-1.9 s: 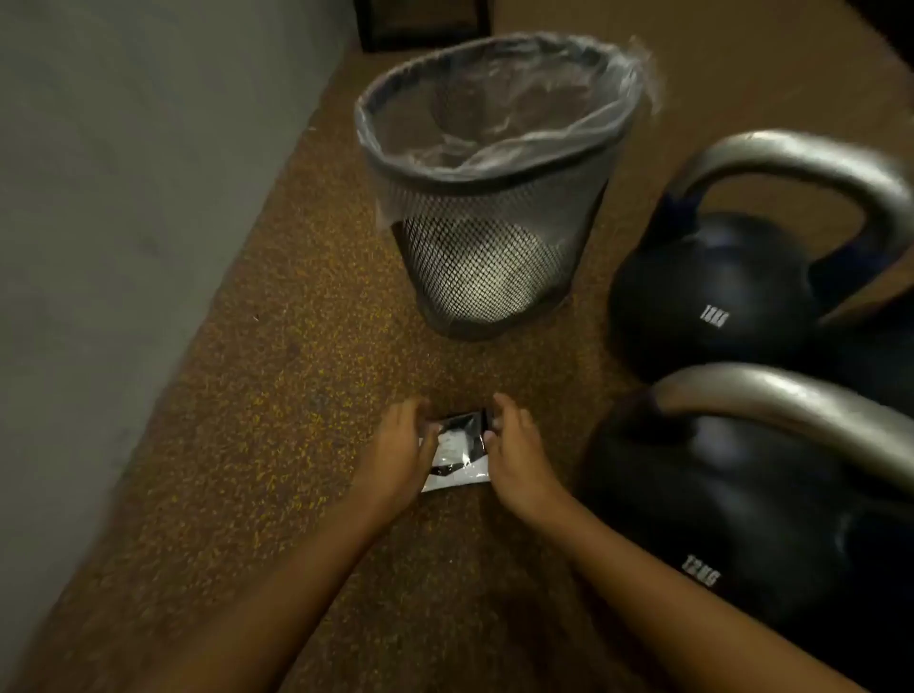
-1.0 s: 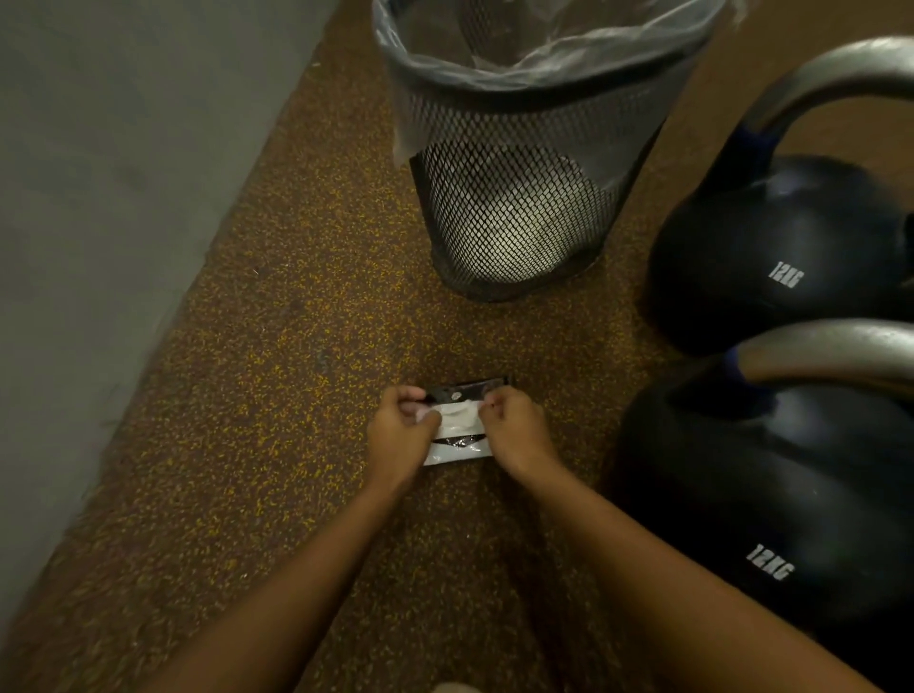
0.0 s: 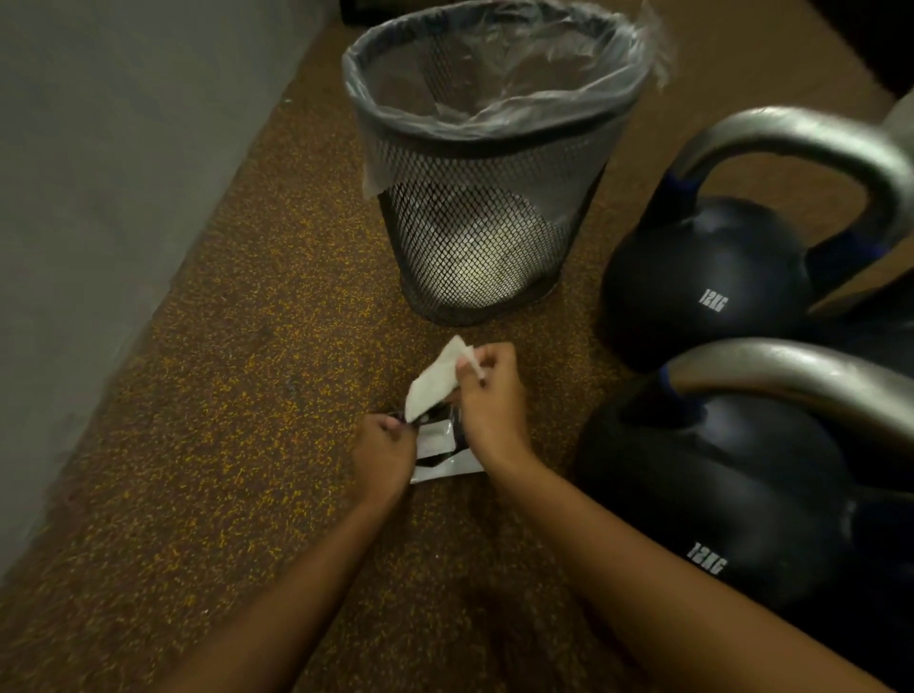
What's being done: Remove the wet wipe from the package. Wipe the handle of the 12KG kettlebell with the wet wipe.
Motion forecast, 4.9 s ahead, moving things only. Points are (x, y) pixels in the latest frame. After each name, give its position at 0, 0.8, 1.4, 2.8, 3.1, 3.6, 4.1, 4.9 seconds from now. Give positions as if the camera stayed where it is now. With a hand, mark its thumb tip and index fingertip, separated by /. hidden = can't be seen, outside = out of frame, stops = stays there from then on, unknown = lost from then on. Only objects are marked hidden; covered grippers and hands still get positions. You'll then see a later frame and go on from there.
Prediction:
white wet wipe: (437, 379) (788, 152) (760, 89) (694, 156) (705, 148) (707, 151) (699, 136) (779, 101)
black and white wipe package: (440, 444) (651, 420) stops
left hand: (402, 421)/(396, 423) (732, 101)/(772, 39) (755, 78)/(755, 29) (724, 171)/(689, 155) (733, 163)/(701, 137) (710, 116)/(707, 106) (702, 94)/(724, 124) (764, 90)/(770, 111)
right hand: (466, 356)/(469, 352) (841, 87)/(855, 63) outside (900, 126)/(860, 142) stops

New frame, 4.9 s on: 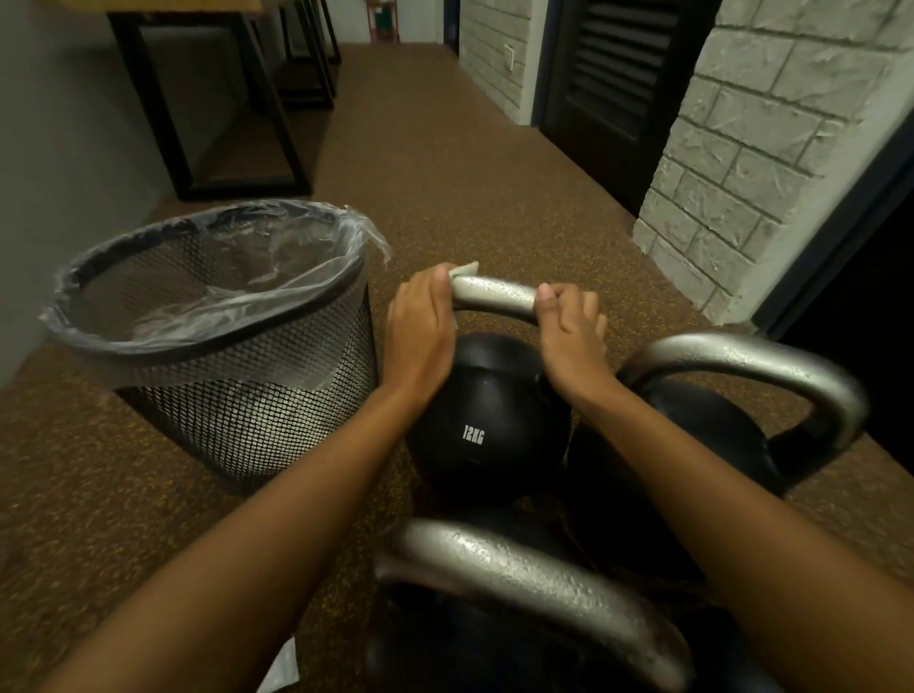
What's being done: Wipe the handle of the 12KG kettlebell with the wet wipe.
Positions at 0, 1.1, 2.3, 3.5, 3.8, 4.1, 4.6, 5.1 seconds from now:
white wet wipe: (460, 273) (444, 293) (477, 295) (456, 299) (479, 302) (440, 305) stops
left hand: (438, 269)/(462, 278) (439, 263)/(450, 287) (475, 253)/(472, 289) (435, 260)/(459, 284) (467, 262)/(483, 278) (413, 276)/(434, 283) (424, 267)/(451, 285) (435, 262)/(451, 293)

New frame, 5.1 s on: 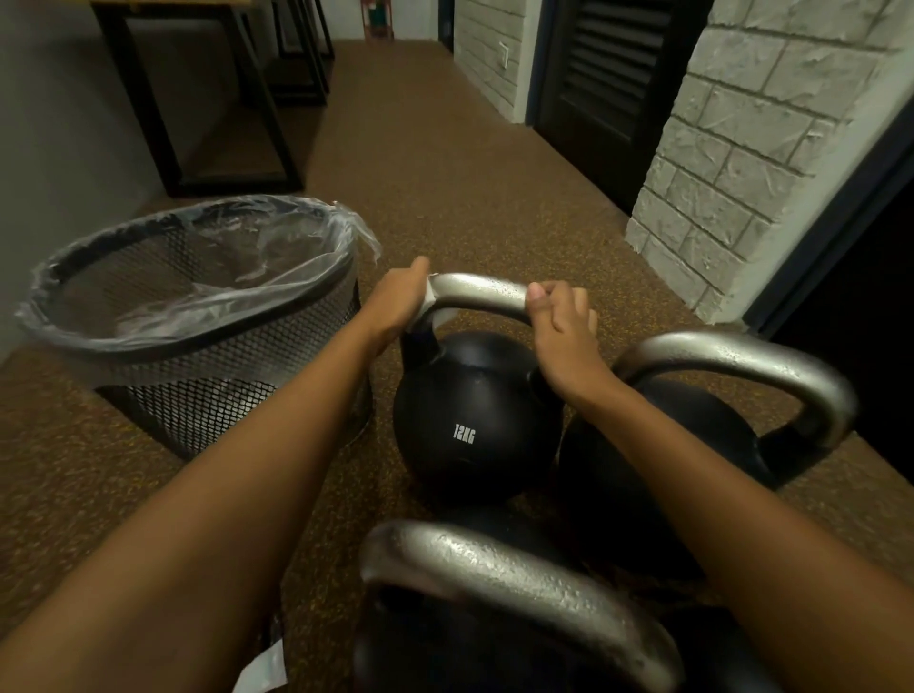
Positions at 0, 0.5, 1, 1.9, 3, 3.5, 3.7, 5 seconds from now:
white wet wipe: (427, 297) (438, 294) (423, 303) (443, 290) (470, 301) (457, 287) (476, 295) (433, 292)
left hand: (426, 259)/(442, 291) (415, 257)/(441, 279) (436, 317)/(409, 268) (453, 308)/(439, 267) (462, 258)/(489, 266) (447, 250)/(448, 277) (470, 240)/(471, 267) (433, 251)/(451, 287)

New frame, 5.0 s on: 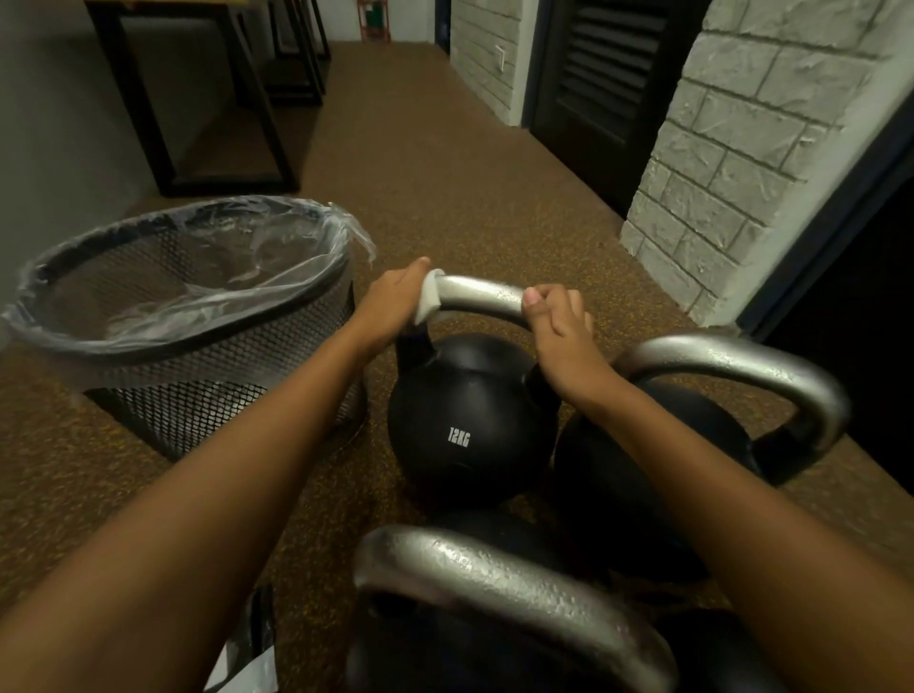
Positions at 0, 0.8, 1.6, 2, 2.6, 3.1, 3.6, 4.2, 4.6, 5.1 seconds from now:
white wet wipe: (428, 294) (455, 291) (442, 301) (443, 300) (439, 303) (463, 301) (483, 299) (471, 304) (483, 304) (481, 308)
left hand: (429, 253)/(447, 289) (443, 246)/(454, 282) (419, 265)/(451, 273) (422, 255)/(451, 270) (411, 279)/(437, 271) (444, 267)/(460, 272) (470, 251)/(474, 287) (462, 254)/(465, 277) (475, 250)/(476, 284) (475, 250)/(476, 283)

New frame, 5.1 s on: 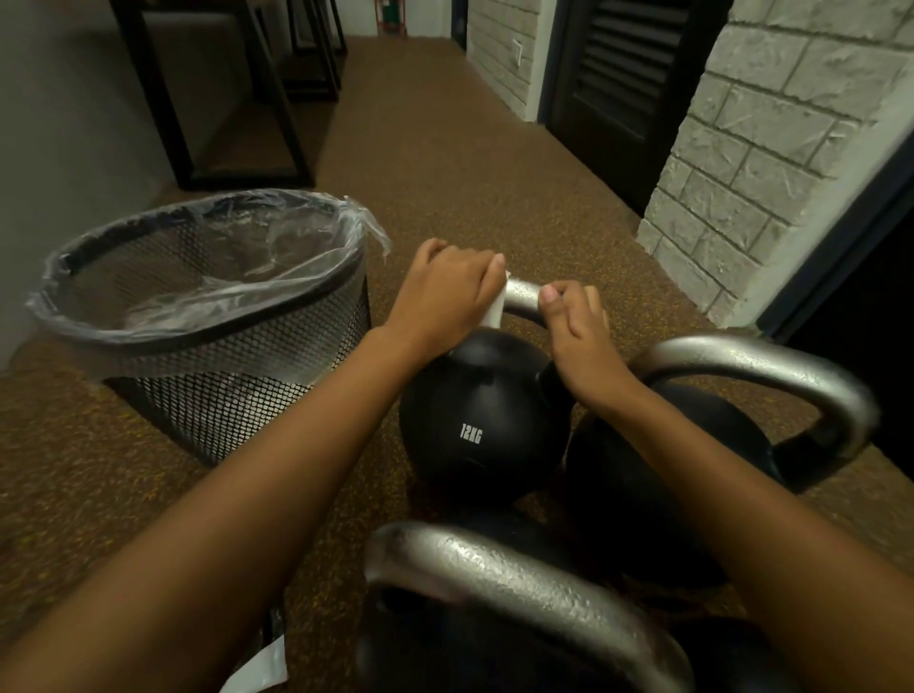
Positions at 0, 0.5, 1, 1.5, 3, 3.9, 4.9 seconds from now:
white wet wipe: (496, 304) (427, 305) (438, 315) (453, 293) (454, 290) (510, 301) hidden
left hand: (491, 245)/(491, 279) (412, 269)/(442, 293) (408, 287)/(421, 278) (426, 263)/(448, 268) (445, 260)/(457, 267) (509, 242)/(507, 258) (447, 239)/(463, 290)
right hand: (545, 287)/(536, 291) (546, 289)/(534, 295) (546, 290)/(536, 296) (547, 290)/(535, 297) (544, 291)/(532, 299) (546, 287)/(533, 296) (565, 274)/(549, 310)

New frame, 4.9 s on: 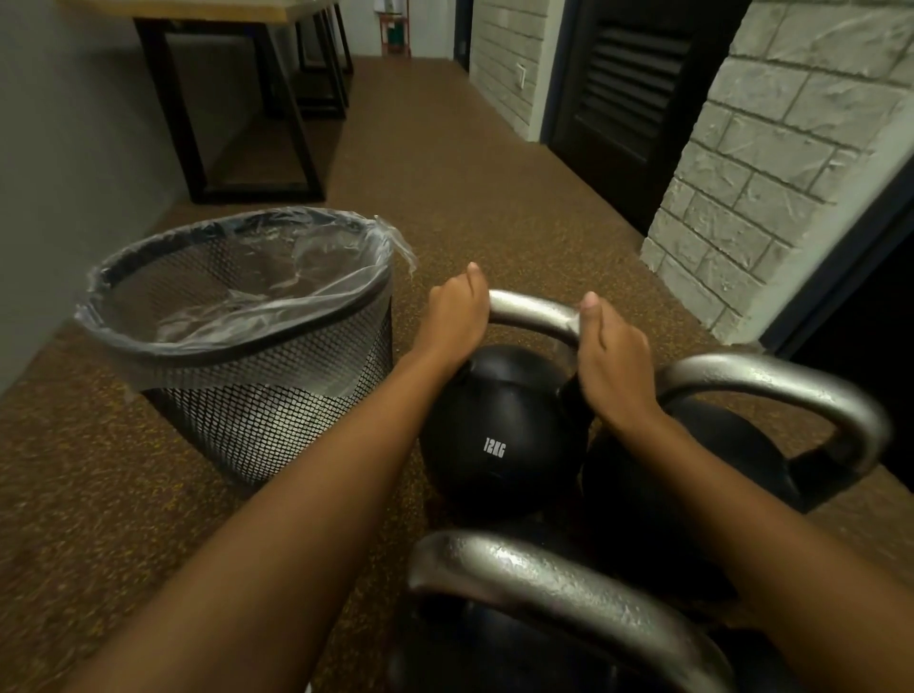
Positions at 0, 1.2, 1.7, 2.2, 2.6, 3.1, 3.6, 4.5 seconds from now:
white wet wipe: hidden (563, 331) (575, 337) (587, 343) (586, 347) (584, 341) (591, 355) (531, 315)
right hand: (590, 293)/(572, 328) (555, 270)/(537, 323) (540, 274)/(531, 303) (591, 332)/(581, 292) (577, 358)/(605, 331) (572, 344)/(595, 308) (578, 353)/(610, 326) (536, 296)/(538, 298)

